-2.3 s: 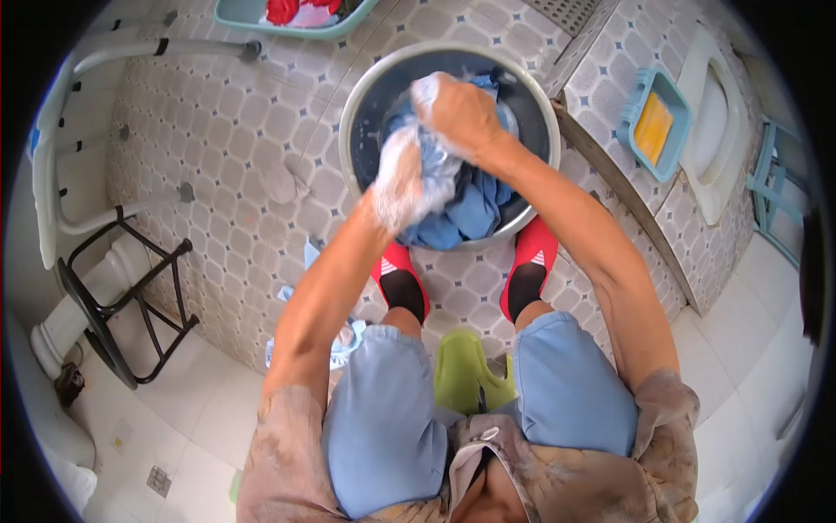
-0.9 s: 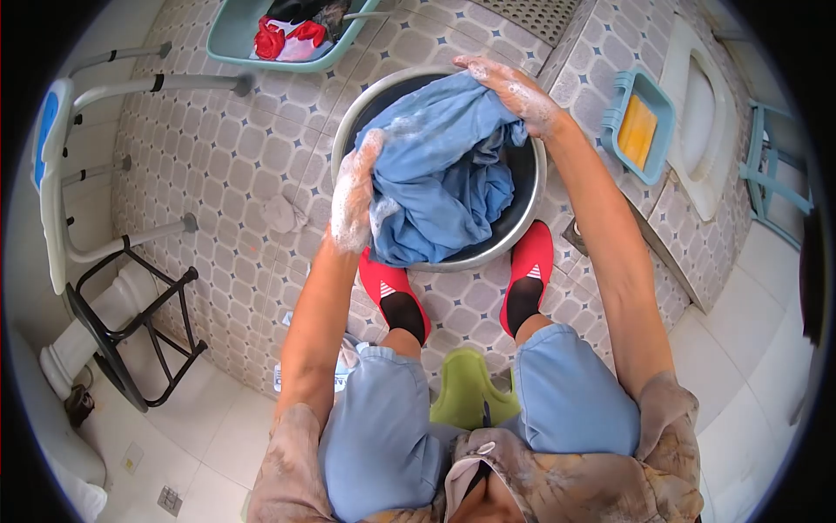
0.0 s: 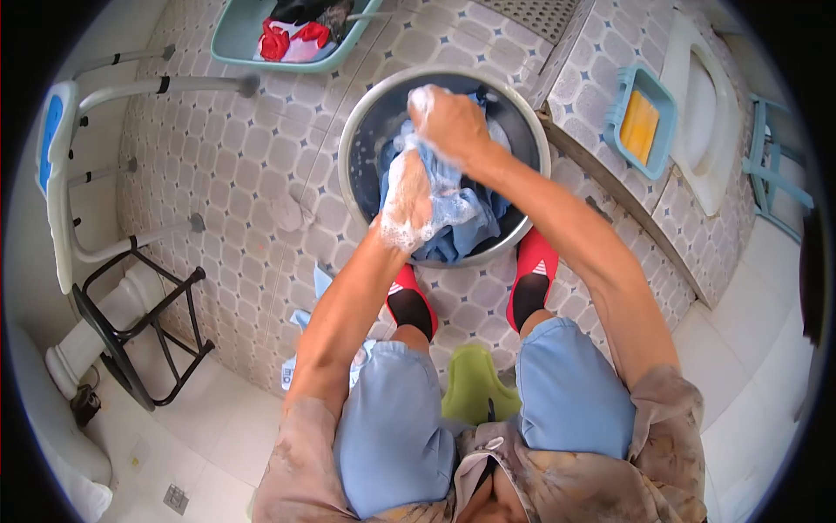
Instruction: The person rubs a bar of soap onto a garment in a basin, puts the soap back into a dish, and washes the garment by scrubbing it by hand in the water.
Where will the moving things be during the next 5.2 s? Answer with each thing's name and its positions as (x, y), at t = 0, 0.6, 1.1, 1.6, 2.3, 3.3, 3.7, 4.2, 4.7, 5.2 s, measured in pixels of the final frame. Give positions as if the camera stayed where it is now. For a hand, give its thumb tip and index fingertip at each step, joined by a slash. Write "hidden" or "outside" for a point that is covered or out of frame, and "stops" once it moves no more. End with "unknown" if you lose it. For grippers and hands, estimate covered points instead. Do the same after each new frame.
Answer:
blue garment: (447, 194) (450, 197) (437, 185) (450, 162) (447, 182) (443, 186) (439, 182) (436, 170) (451, 156) (447, 186)
left hand: (443, 153)/(455, 155) (416, 146)/(436, 144) (383, 135)/(400, 129) (435, 150)/(443, 141) (385, 131)/(401, 125) (408, 124)/(422, 134) (428, 154)/(419, 118) (378, 131)/(397, 131) (411, 144)/(428, 138) (426, 145)/(444, 140)
right hand: (410, 107)/(421, 104) (398, 162)/(405, 147) (422, 167)/(420, 150) (392, 187)/(399, 178) (458, 131)/(461, 123) (428, 121)/(429, 111) (440, 139)/(438, 103) (423, 171)/(410, 147) (396, 182)/(403, 174) (409, 143)/(420, 142)

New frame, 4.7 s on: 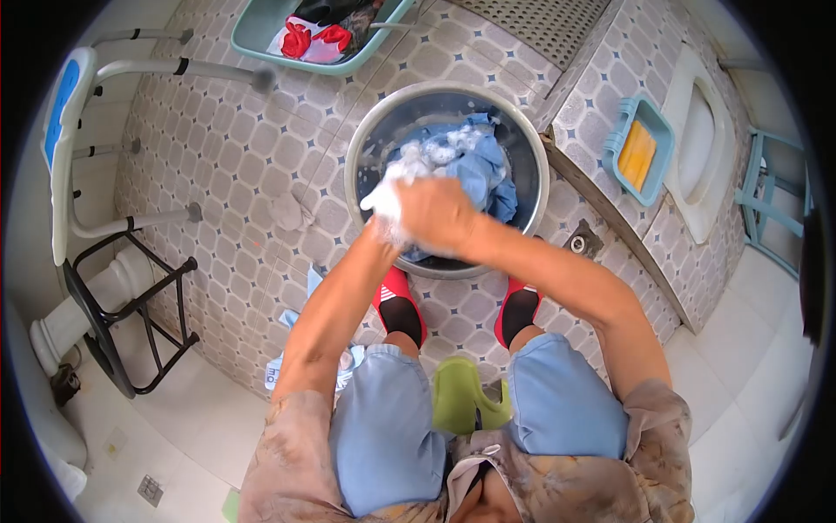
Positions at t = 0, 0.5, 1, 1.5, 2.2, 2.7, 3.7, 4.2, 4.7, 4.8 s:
blue garment: (457, 170) (450, 198) (451, 195) (468, 163) (456, 174) (453, 199) (437, 150) (440, 156) stops
left hand: (420, 155)/(436, 150) (435, 158)/(452, 154) (422, 125)/(437, 127) (442, 182)/(427, 152) (384, 154)/(400, 156) (409, 152)/(432, 157) (378, 148)/(415, 130) (373, 157)/(392, 146) (380, 162)/(391, 154) (387, 160)/(396, 153)
right hand: (402, 190)/(409, 183) (418, 154)/(428, 154) (440, 126)/(453, 122) (504, 100)/(485, 87) (383, 199)/(397, 189) (410, 140)/(421, 138) (510, 162)/(493, 124) (517, 135)/(500, 114) (504, 133)/(493, 102) (499, 129)/(489, 99)

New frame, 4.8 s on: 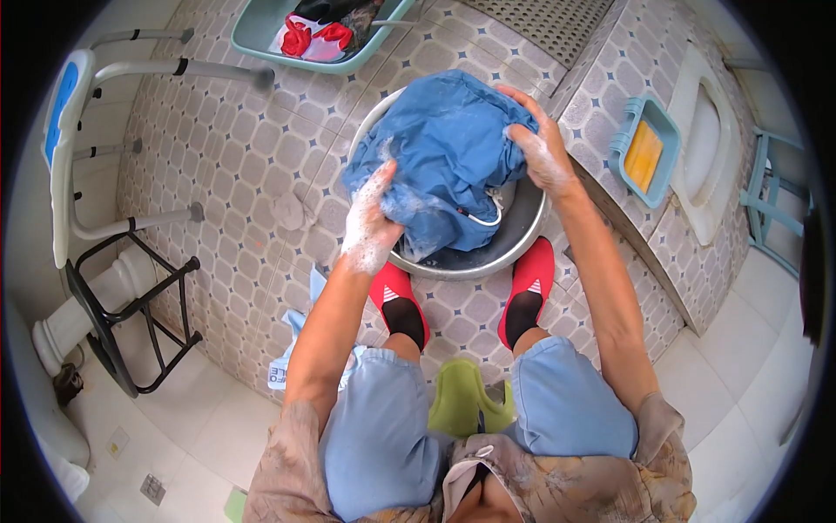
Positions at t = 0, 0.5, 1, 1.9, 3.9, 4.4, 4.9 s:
blue garment: (440, 157) (446, 181) (447, 181) (454, 177) (460, 170) (452, 189) (447, 183)
left hand: (390, 161)/(400, 154) (436, 155)/(457, 152) (439, 168)/(449, 159) (439, 154)/(451, 149) (427, 176)/(423, 159) (431, 171)/(448, 169) (402, 144)/(417, 137)
right hand: (504, 129)/(495, 98) (424, 143)/(438, 146) (470, 171)/(463, 161) (427, 166)/(435, 163) (392, 193)/(408, 198) (433, 152)/(441, 160) (458, 149)/(459, 167)

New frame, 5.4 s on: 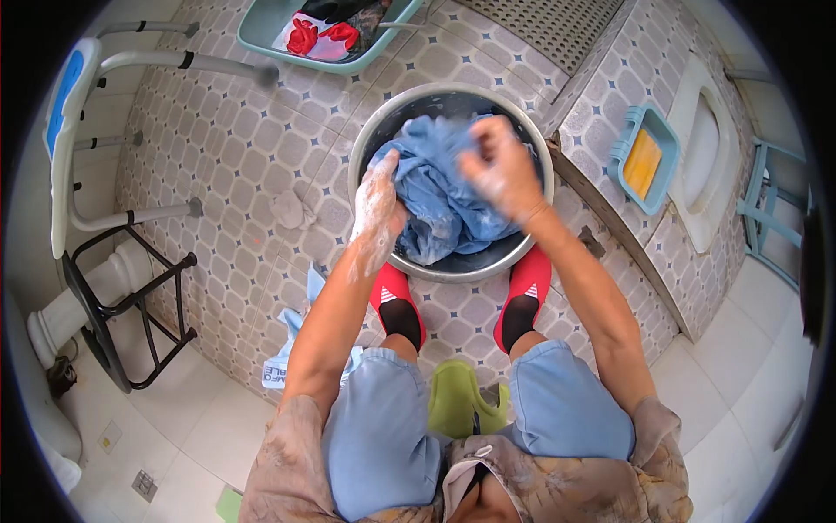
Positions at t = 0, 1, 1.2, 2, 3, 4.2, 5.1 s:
blue garment: (441, 186) (466, 177) (458, 199) (444, 191) (460, 184) (458, 202) (451, 202)
left hand: (394, 146)/(409, 142) (434, 169)/(448, 171) (432, 161)/(447, 154) (393, 181)/(407, 177) (407, 163)/(409, 164) (436, 161)/(441, 167) (431, 147)/(450, 156)
right hand: (457, 161)/(464, 139) (404, 192)/(417, 195) (424, 169)/(433, 173) (484, 209)/(499, 210) (397, 224)/(387, 202) (461, 137)/(465, 140) (466, 195)/(449, 194)

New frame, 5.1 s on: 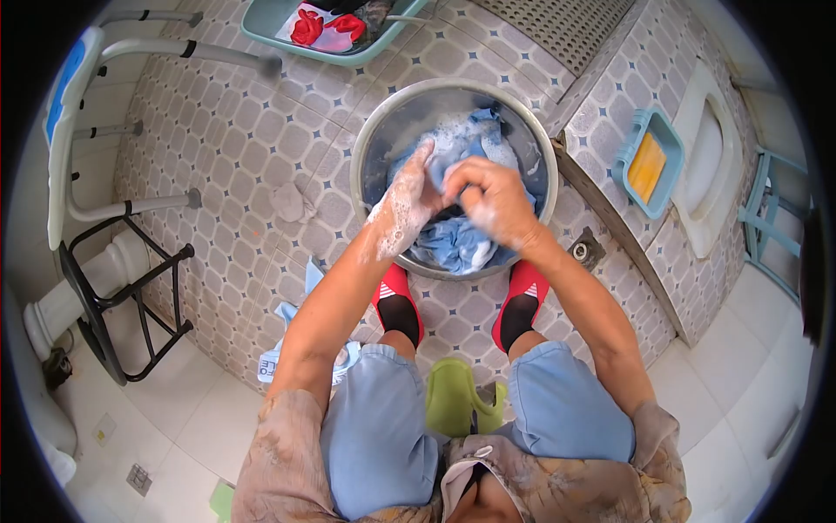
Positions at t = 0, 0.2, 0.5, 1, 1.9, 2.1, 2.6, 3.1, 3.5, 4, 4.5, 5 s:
blue garment: (455, 199) (470, 196) (461, 205) (465, 210) (462, 205) (462, 202) (483, 178) (459, 200) (462, 203) (454, 202) (460, 212) (477, 224)
left hand: (436, 143)/(455, 153) (431, 152)/(448, 153) (447, 154)/(463, 153) (400, 136)/(411, 154) (435, 151)/(445, 161) (399, 111)/(412, 128) (475, 186)/(468, 177) (404, 141)/(414, 137) (432, 159)/(447, 154) (436, 152)/(430, 135) (440, 149)/(439, 153) (433, 159)/(416, 150)
right hand: (470, 192)/(453, 190) (402, 237)/(409, 241) (434, 145)/(442, 156) (444, 169)/(449, 164) (444, 154)/(453, 154) (441, 162)/(444, 149) (511, 66)/(504, 39) (484, 158)/(471, 136) (432, 146)/(437, 148) (452, 150)/(443, 125) (488, 168)/(470, 143) (425, 150)/(431, 151)

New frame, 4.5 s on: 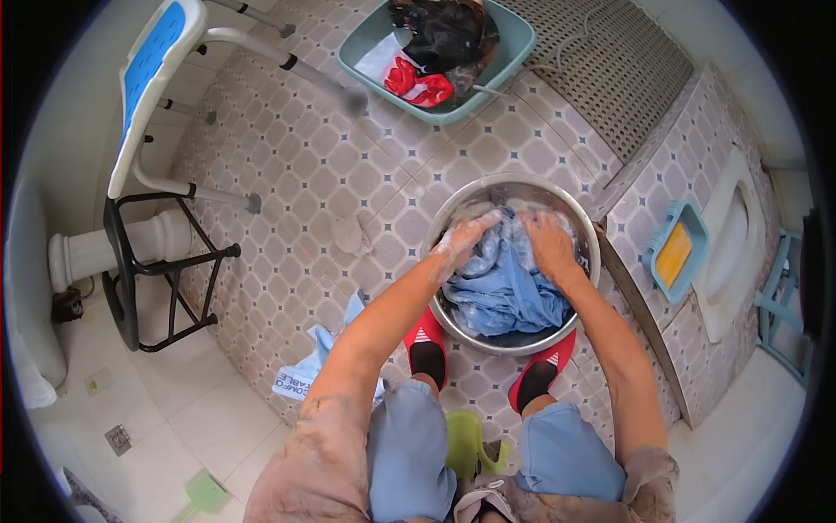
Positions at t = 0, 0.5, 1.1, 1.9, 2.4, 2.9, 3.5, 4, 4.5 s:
blue garment: (504, 277) (519, 290) (513, 279) (520, 286) (511, 285) (523, 274) (519, 287) (518, 297) (512, 274)
left hand: (498, 217)/(495, 220) (490, 225)/(477, 215) (498, 211)/(507, 216) (514, 236)/(526, 234) (510, 220)/(524, 228) (526, 264)/(521, 238) (501, 225)/(510, 229) (506, 249)/(521, 241) (494, 216)/(489, 206)
right hand: (535, 241)/(523, 215) (487, 217)/(491, 218) (531, 206)/(537, 205) (509, 203)/(513, 212) (518, 219)/(522, 218) (551, 216)/(553, 194) (495, 236)/(498, 234) (489, 246)/(495, 248) (523, 220)/(531, 206)

